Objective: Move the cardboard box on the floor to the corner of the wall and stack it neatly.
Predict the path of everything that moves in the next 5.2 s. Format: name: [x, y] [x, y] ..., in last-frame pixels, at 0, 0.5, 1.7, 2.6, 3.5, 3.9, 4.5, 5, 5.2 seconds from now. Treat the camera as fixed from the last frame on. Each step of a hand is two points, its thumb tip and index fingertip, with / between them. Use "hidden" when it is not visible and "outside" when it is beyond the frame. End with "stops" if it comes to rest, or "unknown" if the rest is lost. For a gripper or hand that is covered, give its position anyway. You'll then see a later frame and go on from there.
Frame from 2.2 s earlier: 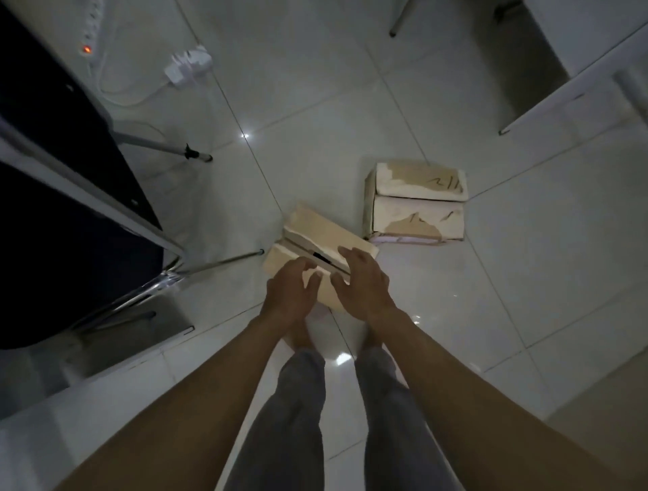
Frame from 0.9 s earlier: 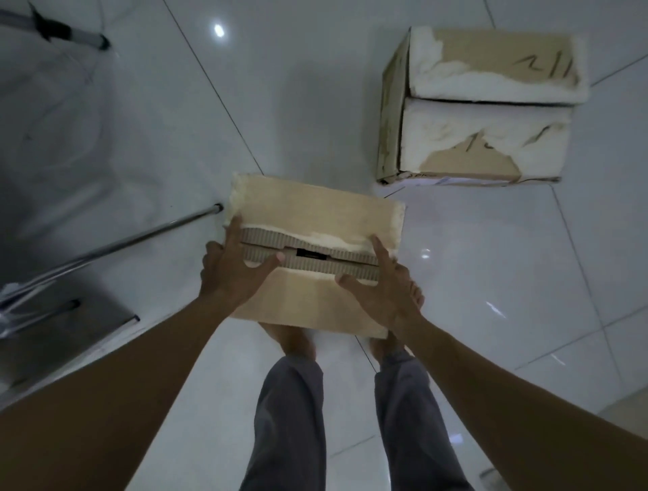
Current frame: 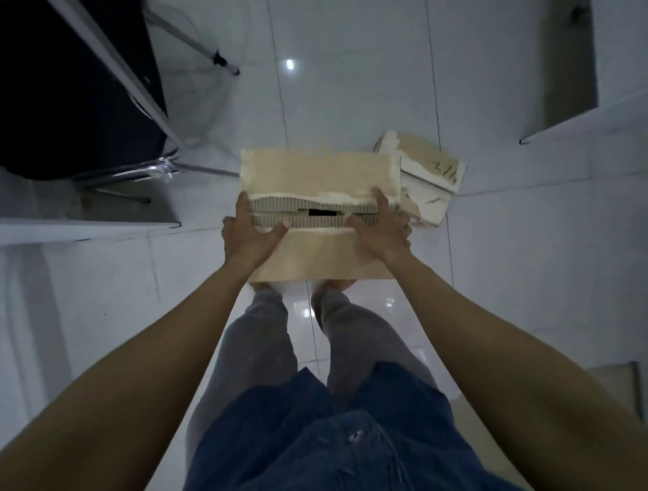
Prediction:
plain brown cardboard box: [322, 214] [256, 290] outside outside outside outside outside stops
left hand: [288, 220]/[244, 190] [217, 325]/[159, 311] outside outside outside outside outside outside outside
right hand: [347, 213]/[378, 186] [276, 279]/[298, 224] outside outside outside outside outside outside outside

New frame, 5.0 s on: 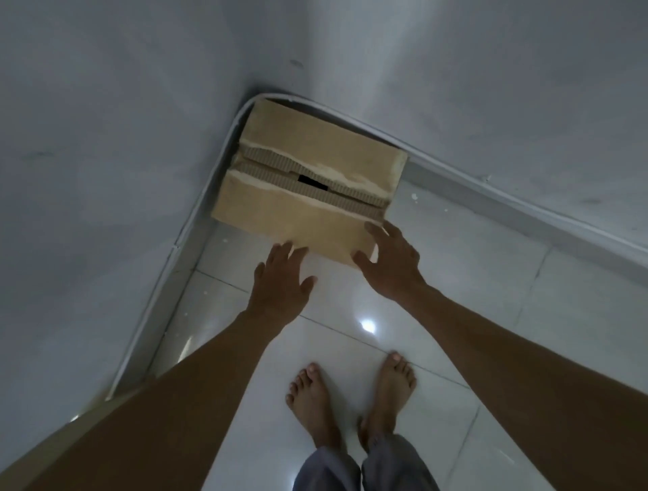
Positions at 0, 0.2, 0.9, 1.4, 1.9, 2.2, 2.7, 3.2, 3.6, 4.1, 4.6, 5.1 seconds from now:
left hand: [313, 273]/[304, 243] [329, 296]/[321, 266] unknown
right hand: [355, 248]/[370, 218] [357, 268]/[368, 236] unknown

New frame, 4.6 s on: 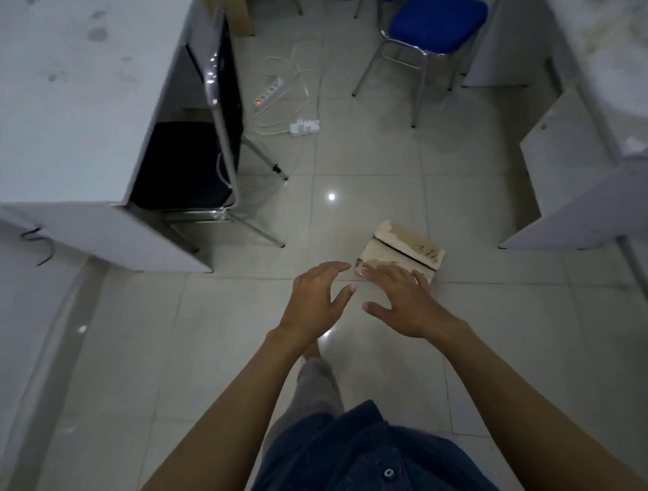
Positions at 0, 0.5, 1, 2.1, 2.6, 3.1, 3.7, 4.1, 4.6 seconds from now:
cardboard box with torn white patches and marker writing: [401, 256] [401, 256] [401, 256] [403, 262] [400, 260] [383, 247] [299, 290] [203, 330] [86, 339]
left hand: [354, 284]/[349, 265] [380, 205]/[380, 194] [415, 203]/[411, 199] [389, 249]/[381, 232] [386, 246]/[373, 233] [362, 234]/[346, 222] [259, 289]/[232, 280] [127, 352]/[91, 351] outside
right hand: [363, 301]/[363, 266] [381, 225]/[393, 204] [430, 213]/[438, 201] [413, 260]/[432, 249] [414, 254]/[430, 244] [398, 239]/[415, 225] [314, 286]/[332, 254] [203, 330]/[217, 279] [62, 326]/[60, 280]

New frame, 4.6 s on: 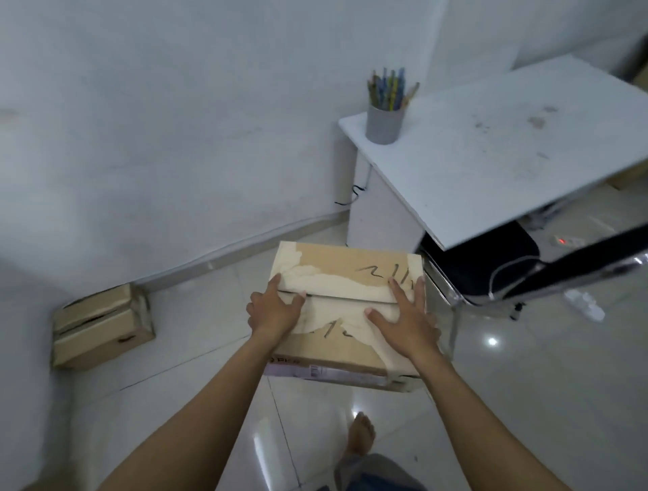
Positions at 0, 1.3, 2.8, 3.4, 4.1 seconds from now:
cardboard box with torn white patches and marker writing: [346, 312] [32, 301] [47, 296] [60, 301] [57, 302]
left hand: [302, 288]/[275, 273] outside [29, 320]/[12, 310] [35, 328]/[25, 315] [59, 329]/[56, 323]
right hand: [367, 309]/[391, 277] [60, 274]/[85, 248] [64, 291]/[80, 272] [79, 297]/[91, 279] [79, 305]/[90, 294]

